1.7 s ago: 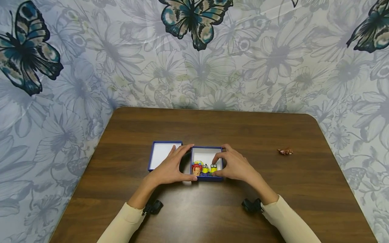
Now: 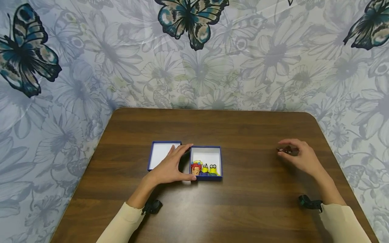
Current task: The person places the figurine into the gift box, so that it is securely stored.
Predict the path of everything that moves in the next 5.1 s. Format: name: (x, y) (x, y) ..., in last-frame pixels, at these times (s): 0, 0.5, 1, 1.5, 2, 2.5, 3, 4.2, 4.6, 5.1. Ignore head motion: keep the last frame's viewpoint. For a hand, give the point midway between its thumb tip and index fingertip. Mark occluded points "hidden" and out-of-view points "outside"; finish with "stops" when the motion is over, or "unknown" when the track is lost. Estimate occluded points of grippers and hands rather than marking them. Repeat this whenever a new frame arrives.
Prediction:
brown monkey figurine: (284, 150) (284, 151) (285, 143) (284, 142) (283, 141) (280, 140) (276, 141) (237, 146) (224, 149) (212, 156)
right hand: (273, 149) (278, 151) (279, 143) (279, 140) (276, 143) (276, 142) (271, 143) (232, 148) (219, 149) (206, 156)

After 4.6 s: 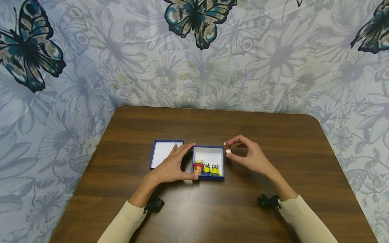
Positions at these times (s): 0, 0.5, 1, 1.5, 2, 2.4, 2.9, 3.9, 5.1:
brown monkey figurine: (228, 149) (215, 156) (212, 157) stops
blue gift box lid with white lining: (167, 155) (167, 155) (167, 155) (167, 155) (167, 155) (167, 155) (167, 155) (166, 155) (178, 148)
right hand: (222, 150) (209, 156) (206, 157) (206, 157) (205, 158) (219, 152) (226, 147) (172, 154) (187, 146)

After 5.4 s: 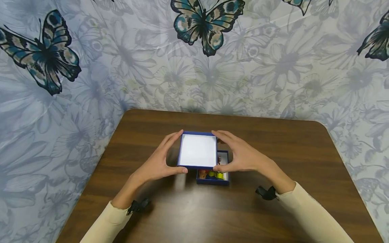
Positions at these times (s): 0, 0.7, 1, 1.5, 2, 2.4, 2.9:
blue gift box lid with white lining: (198, 151) (212, 158) (214, 162) (218, 157) (216, 161) stops
left hand: (180, 151) (189, 154) (192, 157) (192, 157) (193, 158) (194, 164) (196, 163)
right hand: (207, 150) (224, 158) (227, 158) (227, 164) (231, 157) (223, 166) (222, 165)

